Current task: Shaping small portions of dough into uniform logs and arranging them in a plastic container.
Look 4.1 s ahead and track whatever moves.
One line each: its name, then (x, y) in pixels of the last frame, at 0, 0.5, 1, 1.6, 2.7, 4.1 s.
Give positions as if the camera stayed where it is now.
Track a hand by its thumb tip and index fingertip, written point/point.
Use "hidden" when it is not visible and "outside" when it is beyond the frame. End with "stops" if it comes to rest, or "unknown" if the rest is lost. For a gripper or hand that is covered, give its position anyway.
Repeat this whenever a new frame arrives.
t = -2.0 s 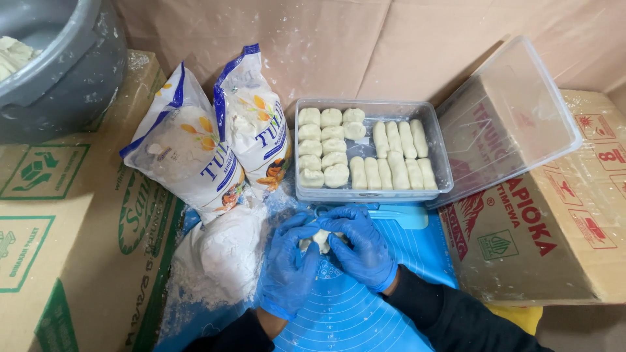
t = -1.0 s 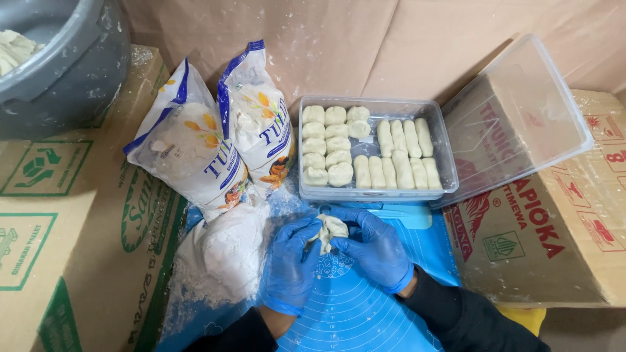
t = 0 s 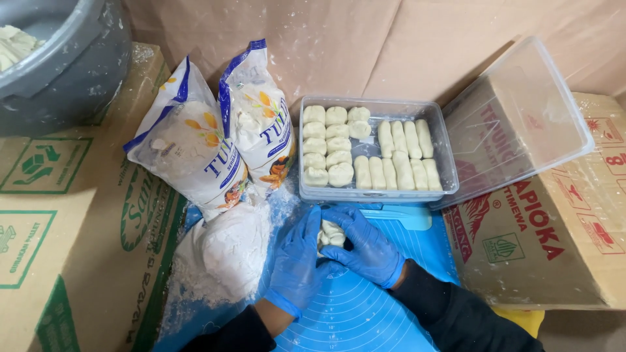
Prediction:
rough lump of white dough: (331, 237) (333, 243) (331, 240) (325, 233) (303, 229) (310, 230)
small smooth dough portion: hidden hidden hidden hidden (360, 232) (372, 244)
left hand: (345, 260)/(316, 209) (338, 253)/(330, 212) (339, 256)/(325, 214) (321, 239)/(311, 206) (311, 228)/(310, 215) (306, 229)/(297, 198)
right hand: (324, 249)/(324, 215) (326, 244)/(326, 226) (331, 239)/(339, 229) (328, 244)/(326, 214) (345, 241)/(341, 235) (369, 202)/(367, 229)

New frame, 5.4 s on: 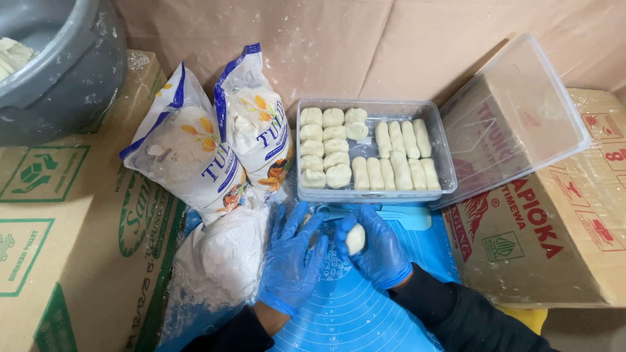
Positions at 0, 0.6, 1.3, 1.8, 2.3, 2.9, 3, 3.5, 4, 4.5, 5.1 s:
rough lump of white dough: (307, 227) (297, 222) (309, 230) (324, 240) (324, 244) (308, 231) (308, 231) (300, 232) (300, 231) (305, 233) (305, 234)
small smooth dough portion: (355, 239) (355, 236) (355, 233) (346, 237) (351, 239) (337, 243) (336, 243) (341, 240) hidden hidden (354, 269)
left hand: (325, 240)/(320, 211) (323, 250)/(333, 236) (322, 239)/(301, 204) (332, 246)/(327, 216) (333, 250)/(330, 218) (310, 232)/(313, 210) (309, 230)/(312, 209) (307, 228)/(307, 211) (316, 232)/(298, 206) (319, 234)/(309, 206) (320, 233)/(312, 209)
right hand: (361, 205)/(347, 227) (370, 204)/(376, 241) (347, 217)/(336, 211) (333, 236)/(325, 214) (336, 238)/(331, 228) (323, 246)/(316, 223) (321, 247)/(315, 224) (323, 242)/(317, 231) (337, 243)/(345, 287) (332, 248)/(343, 288) (341, 231)/(346, 278)

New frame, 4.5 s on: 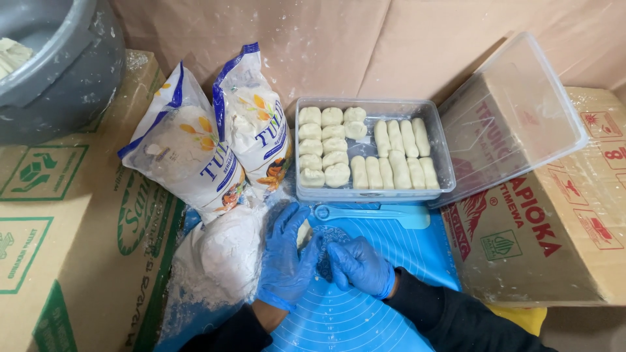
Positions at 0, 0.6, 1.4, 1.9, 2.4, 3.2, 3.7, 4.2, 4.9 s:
small smooth dough portion: hidden (352, 268) (358, 254) (330, 249) (363, 266) (364, 259) (337, 241) (368, 251) (347, 245)
right hand: (330, 247)/(341, 287) (338, 230)/(344, 277) (350, 215)/(348, 241) (339, 237)/(317, 226) (349, 219)/(357, 268) (349, 217)/(349, 239) (345, 230)/(321, 214) (354, 216)/(359, 249) (351, 213)/(324, 222)

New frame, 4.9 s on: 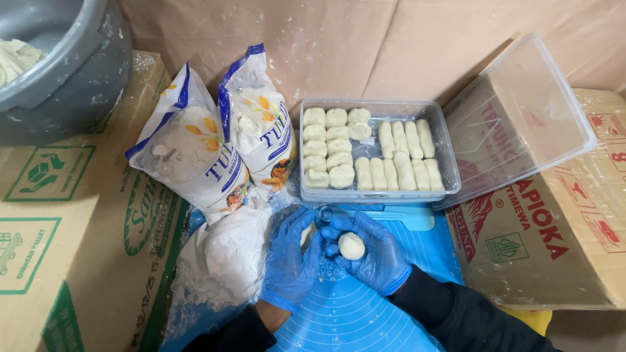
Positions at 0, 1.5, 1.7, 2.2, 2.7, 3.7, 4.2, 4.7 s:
rough lump of white dough: (306, 234) (295, 233) (295, 233) (295, 233) (295, 233) (295, 233) (295, 233) (322, 236)
small smooth dough portion: (351, 246) hidden hidden (341, 255) (354, 243) (340, 253) (309, 231) (340, 265)
left hand: (317, 233)/(313, 209) (327, 252)/(334, 241) (331, 252)/(336, 241) (328, 249)/(330, 236) (340, 253)/(343, 231) (348, 262)/(341, 236) (320, 239)/(304, 217) (346, 267)/(333, 244)
right hand: (356, 214)/(328, 223) (328, 264)/(318, 231) (332, 260)/(324, 233) (334, 268)/(338, 225) (342, 255)/(346, 223) (339, 267)/(342, 236) (332, 259)/(336, 225) (334, 264)/(331, 221)

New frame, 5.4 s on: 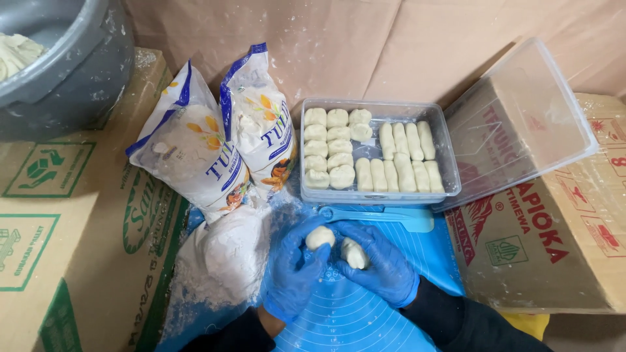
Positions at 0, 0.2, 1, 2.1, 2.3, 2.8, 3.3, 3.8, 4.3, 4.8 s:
rough lump of white dough: (354, 254) (380, 237) (392, 230) stops
small smooth dough portion: (320, 238) (318, 232) (336, 245) (337, 235) (336, 237) (335, 240) (334, 243) (334, 244) (340, 240) (341, 239)
left hand: (328, 247)/(321, 223) (324, 239)/(317, 218) (336, 251)/(337, 219) (332, 245)/(331, 224) (327, 244)/(330, 225) (327, 245)/(334, 228) (333, 247)/(339, 234) (333, 245)/(337, 227) (339, 248)/(329, 224) (340, 247)/(334, 227)
right hand: (336, 264)/(338, 226) (365, 236)/(366, 212) (338, 265)/(335, 233) (335, 245)/(342, 232) (335, 246)/(341, 229) (331, 251)/(336, 230) (334, 249)/(335, 232) (334, 244)/(329, 237) (340, 241)/(339, 235) (341, 244)/(343, 234)

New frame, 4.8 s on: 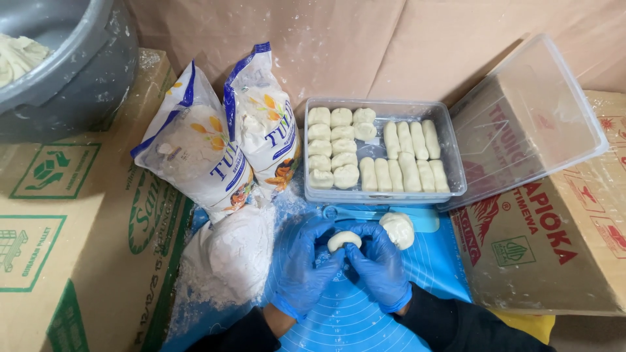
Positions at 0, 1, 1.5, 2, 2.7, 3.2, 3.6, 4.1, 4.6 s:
left hand: (344, 248)/(338, 227) (334, 243)/(339, 231) (340, 247)/(338, 227) (341, 248)/(339, 232) (345, 245)/(347, 230) (336, 249)/(340, 232) (340, 244)/(344, 228) (326, 237)/(329, 220) (345, 247)/(336, 213)
right hand: (345, 245)/(346, 234) (336, 247)/(336, 233) (341, 246)/(337, 236) (344, 244)/(340, 233) (344, 243)/(341, 232) (341, 246)/(342, 231) (344, 242)/(342, 233) (336, 255)/(333, 239) (341, 244)/(342, 212)

